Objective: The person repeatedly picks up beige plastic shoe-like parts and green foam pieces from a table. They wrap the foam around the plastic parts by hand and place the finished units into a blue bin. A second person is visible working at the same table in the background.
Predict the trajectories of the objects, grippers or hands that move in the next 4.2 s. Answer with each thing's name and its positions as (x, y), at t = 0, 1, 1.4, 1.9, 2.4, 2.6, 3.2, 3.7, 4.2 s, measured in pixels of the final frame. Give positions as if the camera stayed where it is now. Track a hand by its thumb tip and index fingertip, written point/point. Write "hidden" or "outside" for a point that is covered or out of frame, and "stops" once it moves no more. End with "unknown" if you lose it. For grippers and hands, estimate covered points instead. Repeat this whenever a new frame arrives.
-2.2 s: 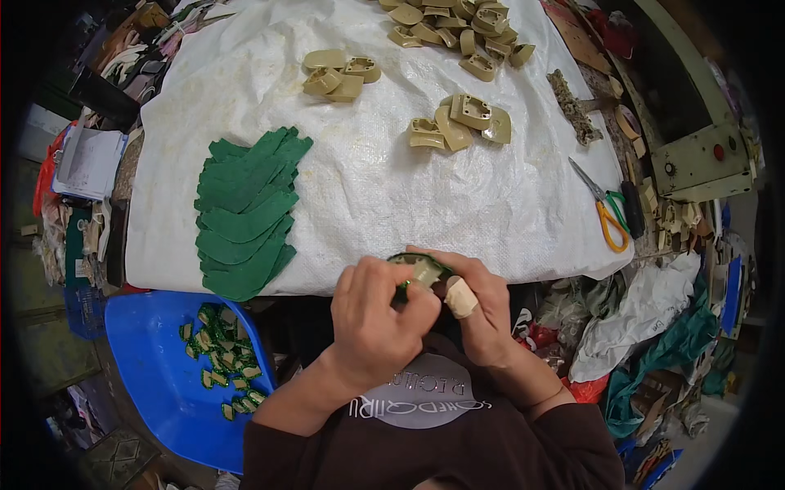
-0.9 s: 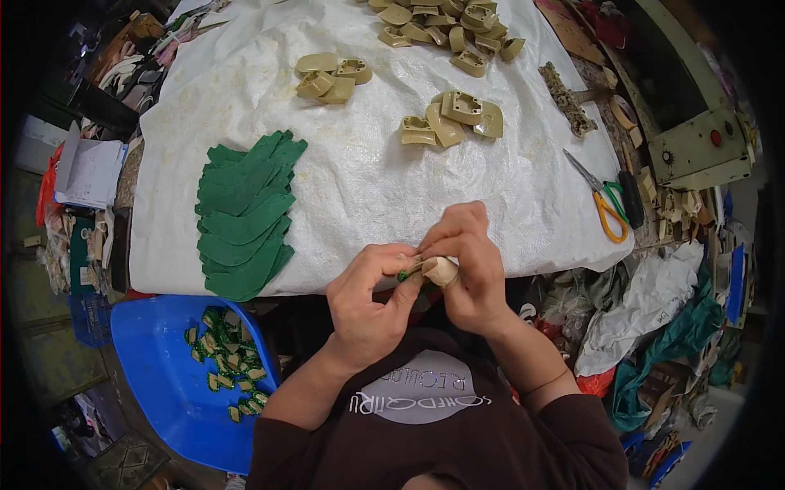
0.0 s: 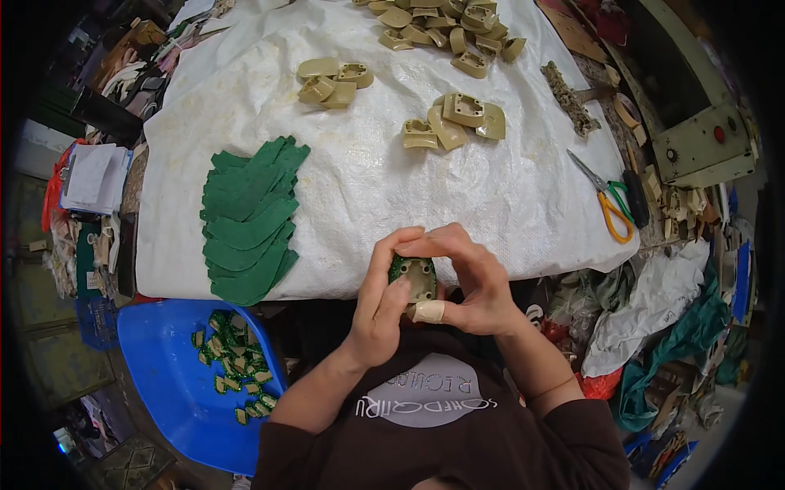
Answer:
beige plastic heel with green glitter wrap: (415, 279) (405, 272) (409, 266) (419, 286) (421, 287) (428, 286) (420, 267) (419, 254) (273, 301)
left hand: (403, 283)/(409, 230) (407, 281)/(393, 228) (438, 328)/(380, 224) (405, 300)/(405, 257) (429, 304)/(400, 270) (445, 299)/(412, 276) (431, 274)/(406, 262) (431, 261)/(398, 260) (297, 299)/(248, 293)
right hand: (414, 314)/(415, 245) (420, 281)/(406, 245) (407, 278)/(407, 234) (436, 254)/(420, 258) (446, 250)/(421, 255) (447, 251)/(420, 251) (437, 237)/(410, 233) (434, 244)/(416, 214) (362, 228)/(344, 196)

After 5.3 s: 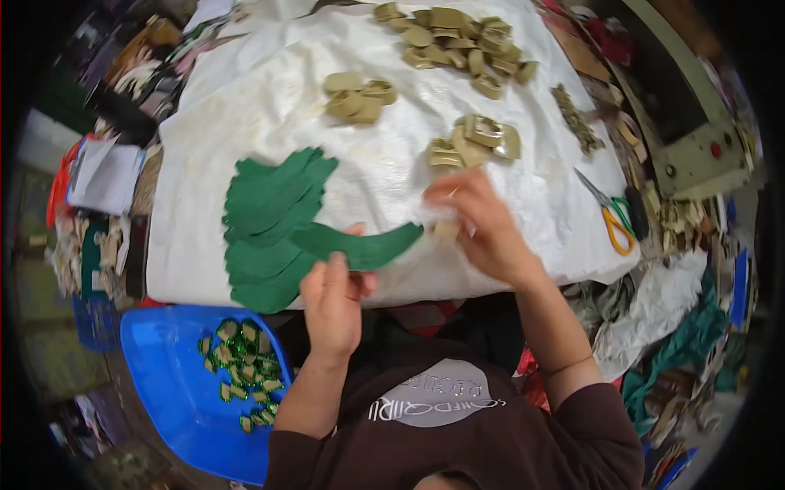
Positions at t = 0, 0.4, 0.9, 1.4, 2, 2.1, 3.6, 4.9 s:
beige plastic heel block: (444, 154) (444, 149) (459, 218) (450, 284) (443, 275) (445, 275) (405, 270) (447, 303)
curved green foam strip: (357, 250) (377, 216) (371, 243) (406, 260) (420, 259) (422, 259) (401, 247) (450, 281)
left hand: (337, 252)/(361, 230) (362, 220)/(385, 196) (358, 254)/(376, 222) (388, 273)/(414, 243) (397, 282)/(399, 240) (394, 277)/(393, 235) (391, 288)/(398, 285) (437, 306)/(433, 311)
right hand: (455, 225)/(427, 204) (467, 159)/(458, 139) (485, 228)/(469, 206) (451, 275)/(465, 263) (445, 281)/(451, 264) (446, 282)/(451, 265) (440, 321)/(433, 283) (459, 308)/(439, 260)

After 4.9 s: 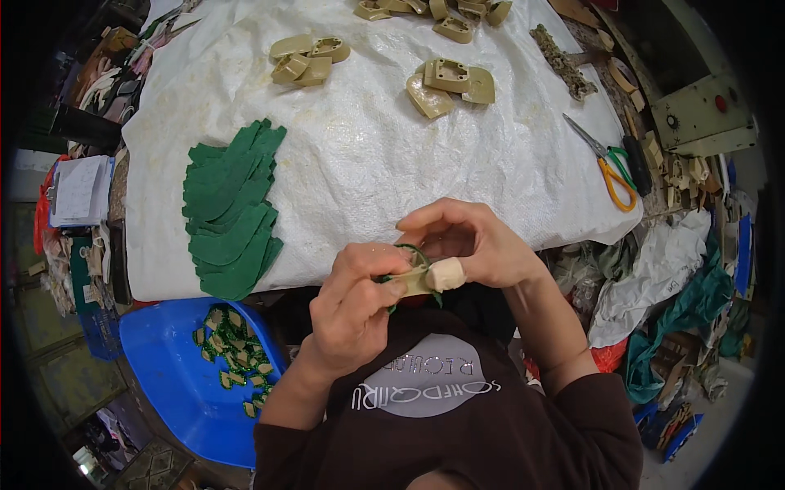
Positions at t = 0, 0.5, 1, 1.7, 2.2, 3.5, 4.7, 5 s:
beige plastic heel block: (410, 277) (398, 257) (418, 252) (406, 270) (419, 284) (393, 244) (399, 248) (391, 246)
curved green foam strip: (411, 251) (406, 240) (418, 240) (388, 249) (400, 273) (401, 213) (406, 215) (397, 215)
left hand: (401, 281)/(392, 288) (385, 261)/(375, 250) (415, 259)/(400, 247) (387, 269)/(389, 198) (379, 294)/(382, 198) (419, 269)/(387, 219) (419, 249)/(382, 235) (413, 245)/(374, 238)
right hand: (427, 282)/(402, 227) (432, 258)/(403, 209) (408, 244)/(419, 233) (414, 304)/(414, 217) (396, 255)/(378, 256) (417, 245)/(401, 205) (431, 222)/(394, 207) (401, 250)/(384, 206)

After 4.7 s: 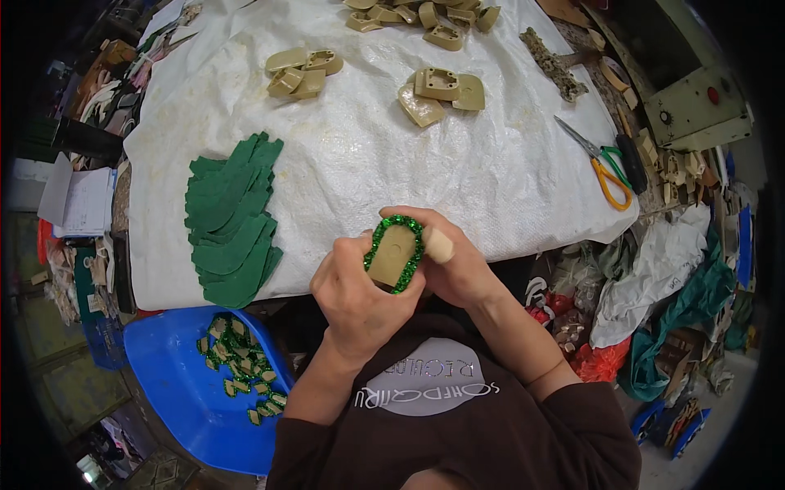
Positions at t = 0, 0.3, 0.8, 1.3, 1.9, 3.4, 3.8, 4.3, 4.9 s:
beige plastic heel block: (392, 255) (385, 253) (262, 312) hidden hidden hidden hidden hidden hidden
curved green foam strip: (399, 223) (389, 223) (263, 290) hidden hidden hidden hidden hidden hidden
beige plastic heel block: (437, 83) (437, 83) (437, 83) (437, 83) (437, 83) (401, 252) (394, 265) (385, 254) (387, 243)
curved green foam strip: (231, 251) (231, 251) (231, 251) (230, 254) (290, 251) (346, 236) (347, 246) (357, 239) (372, 233)
left hand: (413, 255)/(376, 243) (407, 251)/(368, 245) (285, 308)/(245, 301) (251, 306)/(237, 288) (290, 252)/(316, 218) (332, 245)/(356, 214) (341, 262)/(367, 225) (326, 265)/(341, 236) (371, 268)/(370, 243)
right hand: (422, 229)/(387, 215) (395, 256)/(377, 215) (336, 257)/(305, 224) (265, 237)/(252, 234) (387, 229)/(351, 219) (412, 251)/(409, 225) (402, 254)/(397, 248) (394, 260)/(384, 240) (410, 257)/(387, 232)

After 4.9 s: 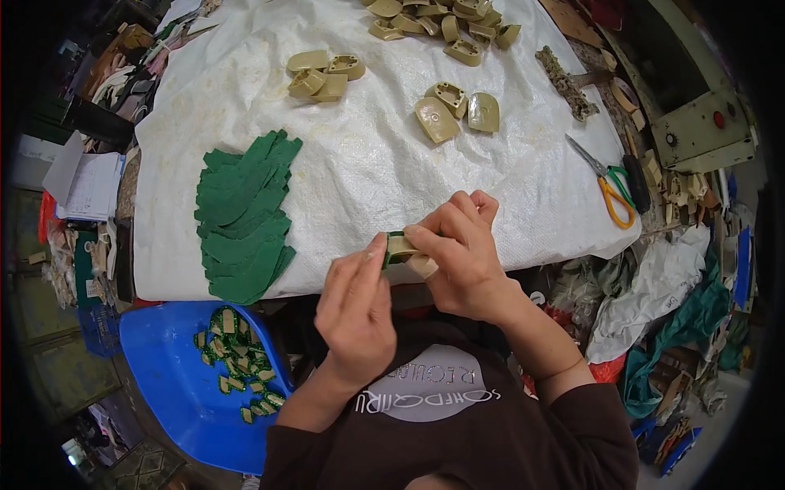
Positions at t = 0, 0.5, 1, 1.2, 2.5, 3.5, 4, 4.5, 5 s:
beige plastic heel block: (404, 249) (408, 280) (355, 249) (374, 264) (413, 279) (421, 264) (421, 251) (401, 283) (407, 286)
curved green foam strip: (391, 238) (371, 231) (351, 223) (372, 235) (414, 260) (418, 254) (406, 228) (392, 254) (397, 270)
left hand: (387, 272)/(388, 247) (403, 276)/(389, 278) (355, 271)/(354, 273) (379, 281)/(367, 286) (408, 287)/(400, 293) (422, 270)/(405, 261) (387, 309)/(384, 235) (378, 277)/(389, 230) (388, 285)/(376, 218)
right hand: (424, 264)/(406, 238) (426, 293)/(399, 274) (420, 298)/(414, 252) (433, 262)/(421, 229) (422, 284)/(402, 234) (417, 268)/(426, 253) (428, 279)/(426, 211) (414, 281)/(393, 247) (407, 275)/(381, 257)

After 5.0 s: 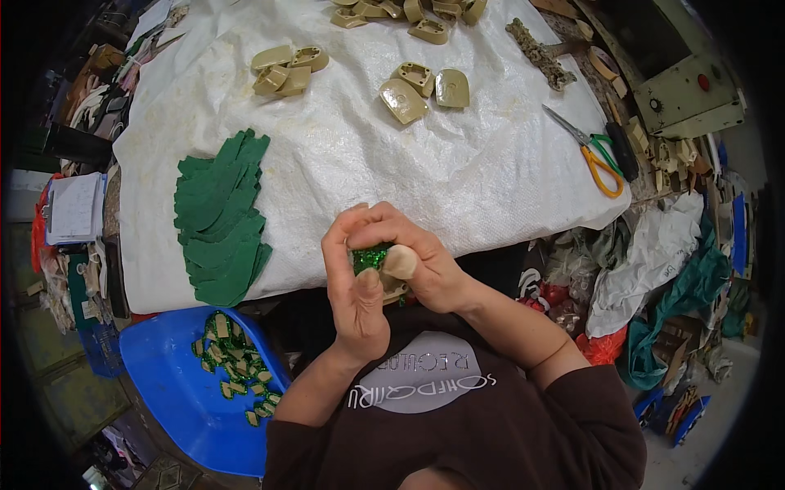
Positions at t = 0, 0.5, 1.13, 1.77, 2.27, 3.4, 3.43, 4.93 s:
beige plastic heel block: (383, 272) (363, 256) (358, 254) (378, 255) (374, 241) (374, 230) (373, 230) (163, 49)
curved green foam strip: (370, 257) (351, 232) (366, 224) (387, 223) (379, 207) (370, 202) (369, 201) (172, 37)
left hand: (359, 273)/(346, 206) (326, 245)/(331, 197) (389, 272)/(357, 225) (394, 263)/(355, 238) (393, 243)/(355, 230) (386, 236)/(348, 227) (385, 236)/(348, 226) (173, 60)/(148, 58)
right hand: (381, 261)/(354, 245) (379, 256)/(351, 218) (385, 239)/(371, 221) (402, 215)/(375, 218) (411, 207)/(364, 203) (390, 216)/(374, 189) (391, 215)/(376, 187) (429, 270)/(434, 247)

